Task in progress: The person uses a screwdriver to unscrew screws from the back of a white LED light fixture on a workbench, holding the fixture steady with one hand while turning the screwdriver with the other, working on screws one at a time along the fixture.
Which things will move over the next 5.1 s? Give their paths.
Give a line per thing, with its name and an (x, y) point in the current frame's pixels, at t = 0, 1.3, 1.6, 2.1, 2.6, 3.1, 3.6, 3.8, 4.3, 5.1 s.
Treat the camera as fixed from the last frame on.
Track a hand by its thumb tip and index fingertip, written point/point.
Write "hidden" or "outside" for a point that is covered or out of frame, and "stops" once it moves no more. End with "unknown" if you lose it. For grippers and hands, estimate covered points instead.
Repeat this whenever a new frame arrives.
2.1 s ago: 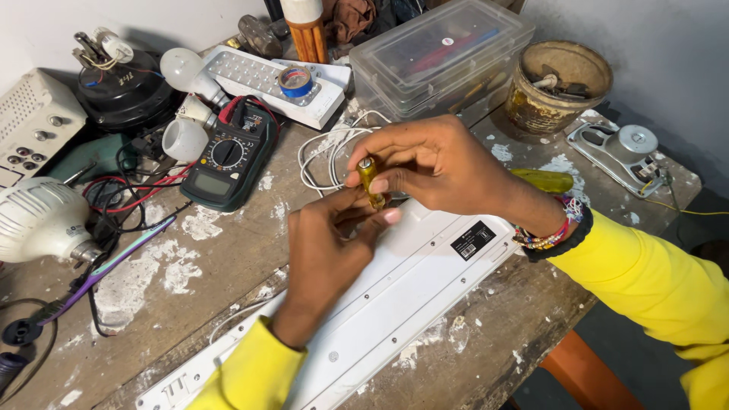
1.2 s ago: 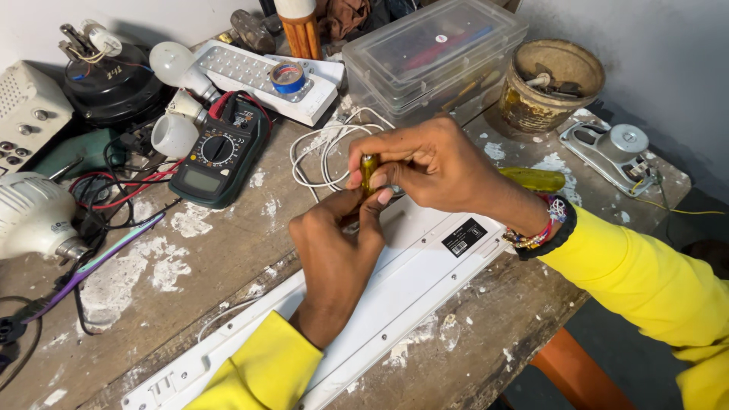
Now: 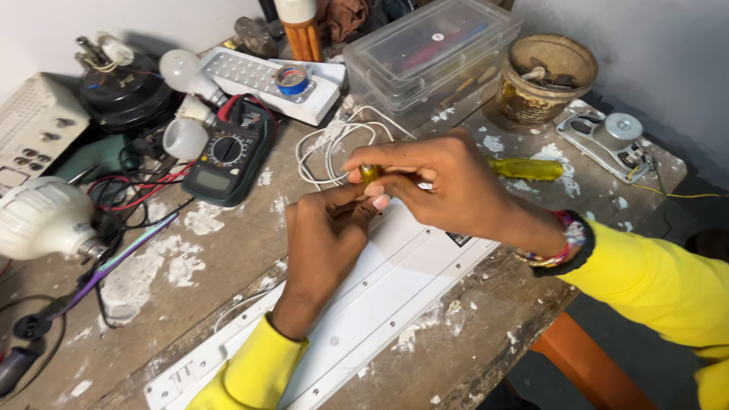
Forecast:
small yellow-handled screwdriver: (371, 182) (313, 208) (312, 210) (312, 204) (313, 207) (313, 215) (304, 217) (301, 214) (303, 212) (312, 215)
left hand: (378, 200)/(371, 190) (321, 228)/(316, 214) (323, 231)/(314, 214) (325, 223)/(308, 212) (326, 225)/(306, 214) (319, 231)/(315, 214) (314, 233)/(314, 219) (322, 235)/(305, 215) (317, 230)/(305, 213) (315, 230)/(319, 214)
right hand: (383, 178)/(353, 154) (317, 207)/(288, 189) (318, 206)/(285, 191) (318, 199)/(285, 182) (313, 202)/(283, 186) (308, 227)/(284, 201) (299, 214)/(268, 201) (300, 223)/(284, 191) (302, 221)/(287, 191) (309, 212)/(282, 201)

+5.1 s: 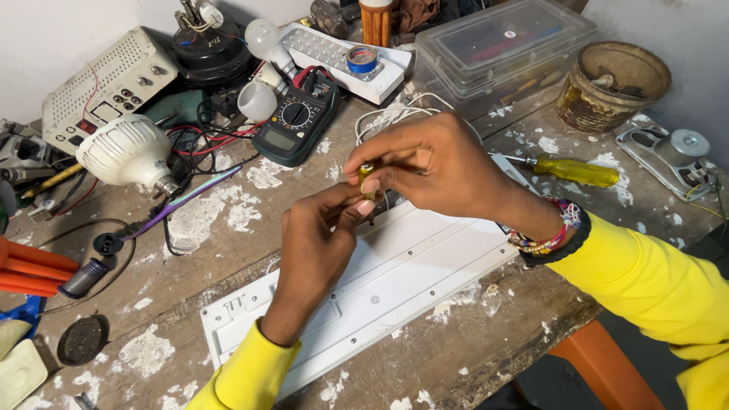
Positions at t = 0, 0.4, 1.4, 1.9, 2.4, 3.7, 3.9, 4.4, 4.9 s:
small yellow-handled screwdriver: (368, 184) (365, 184) (368, 176) (363, 179) (369, 180) (361, 183) (364, 183) (363, 186) (425, 235)
left hand: (367, 200)/(371, 187) (372, 200)/(371, 185) (370, 199)/(370, 187) (373, 204)/(357, 195) (369, 201)/(366, 190) (365, 204)/(356, 201) (367, 203)/(362, 199) (366, 205)/(362, 192) (430, 261)/(426, 241)
right hand: (369, 179)/(347, 164) (368, 189)/(337, 166) (367, 183)/(356, 163) (365, 181)/(341, 173) (366, 179)/(351, 162) (373, 170)/(343, 163) (367, 172)/(348, 164) (365, 174)/(348, 154) (433, 235)/(413, 215)

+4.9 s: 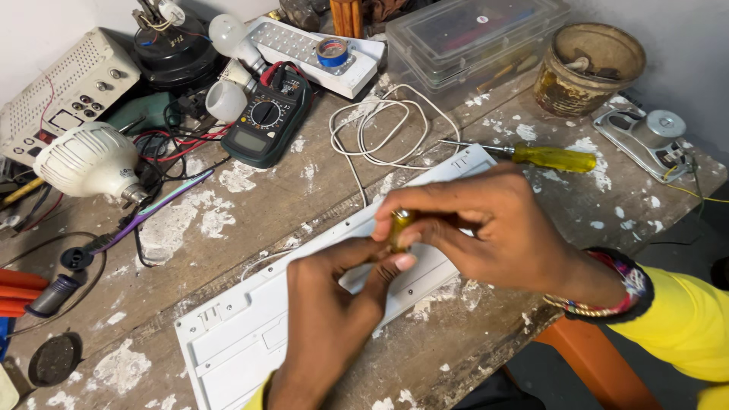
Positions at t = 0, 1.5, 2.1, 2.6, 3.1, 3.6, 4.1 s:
small yellow-handled screwdriver: (399, 232) (416, 256) (408, 260) (408, 262) stops
left hand: (405, 258)/(401, 237) (406, 279)/(406, 252) (393, 276)/(398, 250) (403, 282)/(402, 262) (403, 280)/(404, 261) (404, 281)/(410, 255) (398, 277)/(406, 253)
right hand: (405, 232)/(383, 213) (412, 278)/(405, 235) (419, 275)/(390, 250) (423, 272)/(393, 250) (423, 266)/(391, 255) (423, 259)/(390, 243) (417, 270)/(382, 255)

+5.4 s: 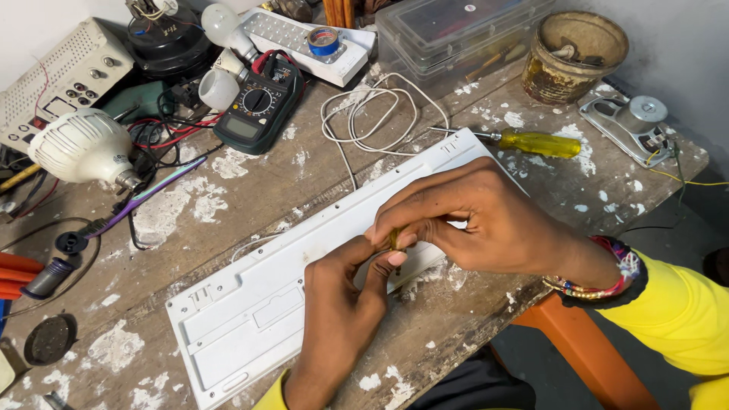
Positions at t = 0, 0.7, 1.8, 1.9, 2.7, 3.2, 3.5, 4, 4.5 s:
small yellow-handled screwdriver: (398, 241) (394, 246) (403, 248) (404, 248) (429, 212) (480, 188) (491, 184) (485, 190) (485, 192)
left hand: (396, 256)/(390, 250) (383, 271)/(395, 261) (391, 268)/(408, 255) (393, 266)/(406, 256) (425, 243)/(426, 221) (471, 219)/(466, 194) (480, 214)/(479, 189) (477, 217)/(471, 195) (469, 215)/(467, 189)
right hand: (409, 230)/(375, 229) (398, 248)/(368, 234) (417, 244)/(395, 220) (415, 245)/(397, 221) (437, 219)/(409, 187) (491, 191)/(469, 156) (503, 186)/(483, 154) (497, 192)/(476, 160) (492, 199)/(482, 163)

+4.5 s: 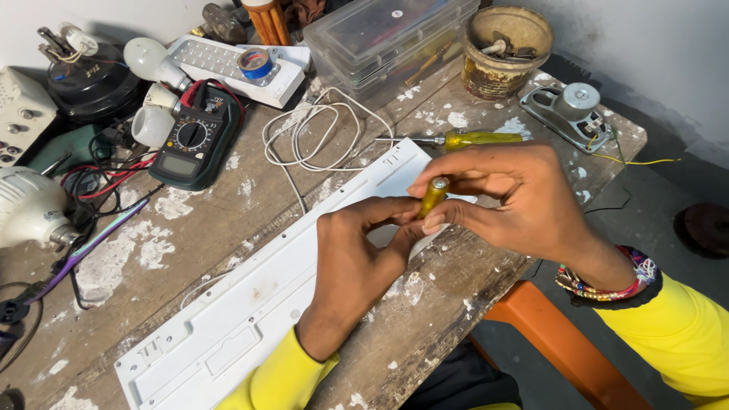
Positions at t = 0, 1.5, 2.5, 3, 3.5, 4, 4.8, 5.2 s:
small yellow-handled screwdriver: (432, 199) (444, 226) (418, 205) (422, 198) (418, 215) (419, 211) (418, 206) (413, 211)
left hand: (422, 223)/(417, 197) (432, 243)/(434, 214) (406, 229)/(414, 208) (417, 223)/(411, 199) (415, 227)/(427, 209) (436, 235)/(424, 211) (414, 227)/(412, 206) (408, 233)/(406, 206)
right hand: (439, 206)/(422, 172) (452, 228)/(450, 202) (434, 211)/(406, 178) (431, 197)/(410, 171) (430, 216)/(393, 200) (421, 221)/(417, 179) (439, 195)/(407, 185) (422, 217)/(420, 182)

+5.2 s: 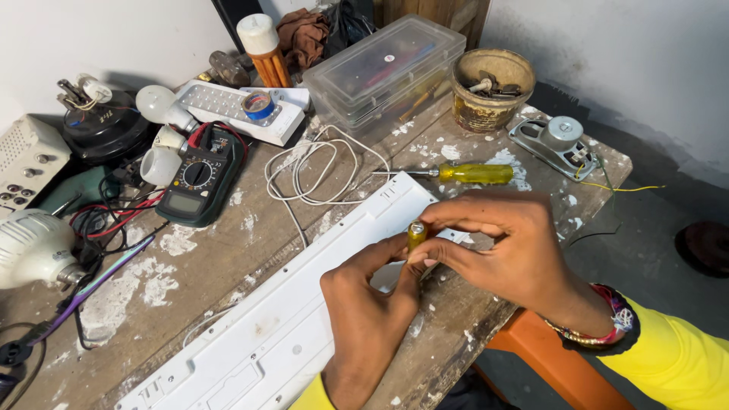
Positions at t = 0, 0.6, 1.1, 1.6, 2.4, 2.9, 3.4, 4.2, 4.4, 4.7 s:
small yellow-handled screwdriver: (417, 240) (417, 244) (415, 243) (426, 240) (418, 239) (420, 243) (416, 245) (431, 243) (419, 243) (426, 247)
left hand: (412, 262)/(409, 235) (421, 263)/(414, 251) (420, 263)/(407, 250) (417, 263)/(422, 250) (416, 261)/(400, 241) (413, 266)/(407, 244) (409, 270)/(413, 255) (425, 267)/(404, 257) (427, 265)/(398, 254) (425, 269)/(406, 255)
right hand: (425, 246)/(423, 213) (427, 255)/(390, 245) (420, 243)/(402, 244) (441, 235)/(413, 215) (424, 239)/(397, 234) (433, 234)/(403, 225) (422, 249)/(396, 222) (432, 248)/(415, 249) (423, 242)/(405, 240) (434, 237)/(411, 246)

